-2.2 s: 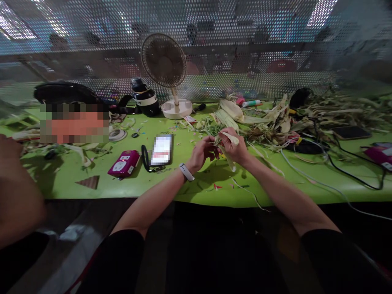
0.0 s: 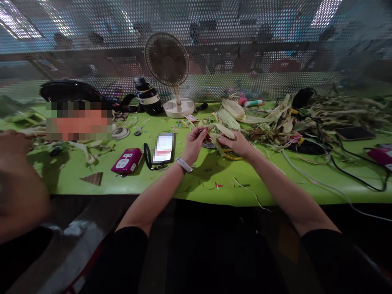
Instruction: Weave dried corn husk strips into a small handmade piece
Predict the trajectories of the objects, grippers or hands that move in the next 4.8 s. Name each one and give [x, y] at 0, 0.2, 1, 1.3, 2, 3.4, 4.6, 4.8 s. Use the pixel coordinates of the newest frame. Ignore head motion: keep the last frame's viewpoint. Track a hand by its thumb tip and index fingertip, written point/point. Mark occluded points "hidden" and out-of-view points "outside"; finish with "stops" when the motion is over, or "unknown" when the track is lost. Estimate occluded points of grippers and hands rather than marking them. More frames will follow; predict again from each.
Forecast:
pale corn husk strip weaving: [218, 131] [215, 135] [217, 133] [217, 134] [217, 133] [218, 134] [223, 138] [224, 139]
left hand: [210, 128]/[208, 131] [209, 130]/[207, 135] [207, 128]/[206, 130] [211, 130]/[210, 132] [212, 131]/[212, 129] [213, 133]/[210, 133] [223, 139]/[216, 144] [224, 143]/[218, 144]
right hand: [217, 140]/[220, 141] [216, 140]/[219, 142] [220, 135]/[221, 135] [223, 133]/[223, 135] [222, 132]/[218, 139] [221, 132]/[222, 134] [225, 129]/[224, 134] [225, 130]/[224, 135]

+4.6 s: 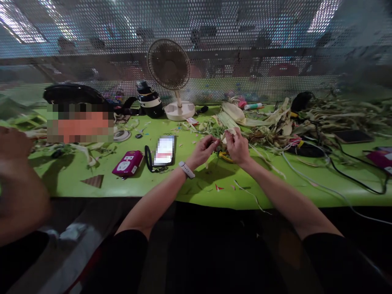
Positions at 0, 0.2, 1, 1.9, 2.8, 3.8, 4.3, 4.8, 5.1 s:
left hand: [223, 142]/[217, 147] [225, 146]/[218, 146] [217, 139]/[213, 141] [225, 150]/[220, 148] [222, 148]/[219, 147] [223, 149]/[217, 149] [221, 151]/[216, 150] stops
right hand: [225, 132]/[224, 136] [225, 133]/[224, 138] [223, 135]/[224, 136] [220, 136]/[221, 137] [221, 132]/[220, 137] [217, 142]/[218, 145] [215, 146]/[217, 149] stops

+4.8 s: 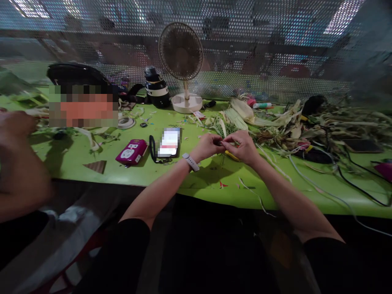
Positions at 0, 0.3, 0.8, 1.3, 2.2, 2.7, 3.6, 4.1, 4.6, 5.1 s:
left hand: [226, 149]/[221, 149] [227, 149]/[222, 149] [223, 139]/[226, 138] [225, 140]/[224, 134] [217, 134]/[215, 130] [229, 140]/[224, 146] [228, 146]/[225, 146] [230, 147]/[227, 149] [225, 133]/[224, 135] [227, 135]/[225, 134]
right hand: [223, 142]/[223, 145] [224, 142]/[226, 145] [227, 138]/[228, 141] [228, 137]/[228, 137] [232, 136]/[233, 135] [226, 144]/[225, 141] [232, 145]/[230, 143] [230, 141]/[231, 138] [241, 121]/[246, 123] [230, 134]/[237, 139]

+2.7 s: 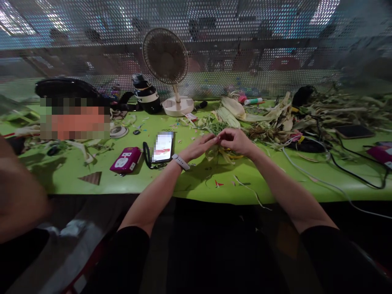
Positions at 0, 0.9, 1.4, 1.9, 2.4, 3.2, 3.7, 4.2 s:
left hand: [220, 139]/[217, 146] [220, 145]/[218, 146] [222, 146]/[220, 148] [216, 133]/[216, 135] [217, 135]/[216, 134] [224, 146]/[222, 145] [223, 144]/[219, 140] [214, 139]/[217, 133]
right hand: [218, 143]/[217, 141] [224, 144]/[222, 142] [221, 140]/[222, 137] [229, 119]/[236, 121] [220, 133]/[229, 137] [219, 133]/[222, 136] [220, 132]/[227, 142] [224, 138]/[226, 137]

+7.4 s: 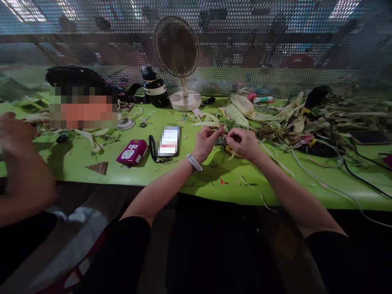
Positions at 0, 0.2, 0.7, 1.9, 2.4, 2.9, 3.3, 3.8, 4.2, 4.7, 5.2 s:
pale corn husk strip weaving: [219, 129] [223, 131] [220, 131] [221, 129] [229, 136] [233, 140] [233, 136] [230, 133] [225, 134] [224, 135] [226, 131]
left hand: [225, 129]/[223, 130] [232, 137]/[227, 139] [225, 131]/[224, 133] [227, 128]/[225, 125] [236, 142]/[235, 141] [238, 147]/[235, 147] [231, 134]/[234, 137] [227, 132]/[228, 133] [227, 128]/[220, 135] [226, 128]/[218, 135] [228, 129]/[227, 134]
right hand: [226, 138]/[229, 142] [226, 135]/[225, 130] [226, 133]/[224, 134] [219, 156]/[218, 158] [233, 121]/[232, 132] [239, 119]/[241, 126] [244, 115]/[245, 123] [235, 122]/[235, 131] [223, 136]/[228, 138] [228, 138]/[229, 139] [230, 128]/[233, 130]

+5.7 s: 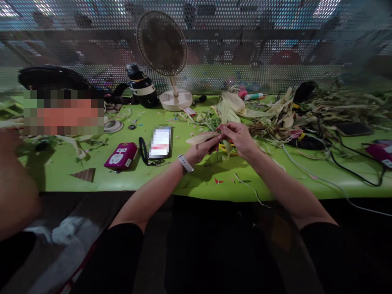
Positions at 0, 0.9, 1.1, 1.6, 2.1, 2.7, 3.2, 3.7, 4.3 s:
pale corn husk strip weaving: [219, 134] [216, 132] [215, 132] [214, 130] [214, 130] [215, 125] [215, 128] [212, 131] [213, 138]
left hand: [224, 136]/[222, 142] [220, 130]/[217, 131] [218, 131]/[216, 130] [214, 125]/[212, 126] [218, 130]/[215, 130] [214, 126]/[213, 123] [216, 128]/[212, 125] [217, 130]/[215, 127] [221, 139]/[220, 135]
right hand: [220, 126]/[220, 131] [219, 136]/[224, 136] [220, 135]/[224, 133] [217, 133]/[222, 132] [216, 133]/[223, 132] [226, 125]/[229, 124] [213, 142]/[212, 143] [212, 144]/[213, 144] [202, 150]/[195, 146]

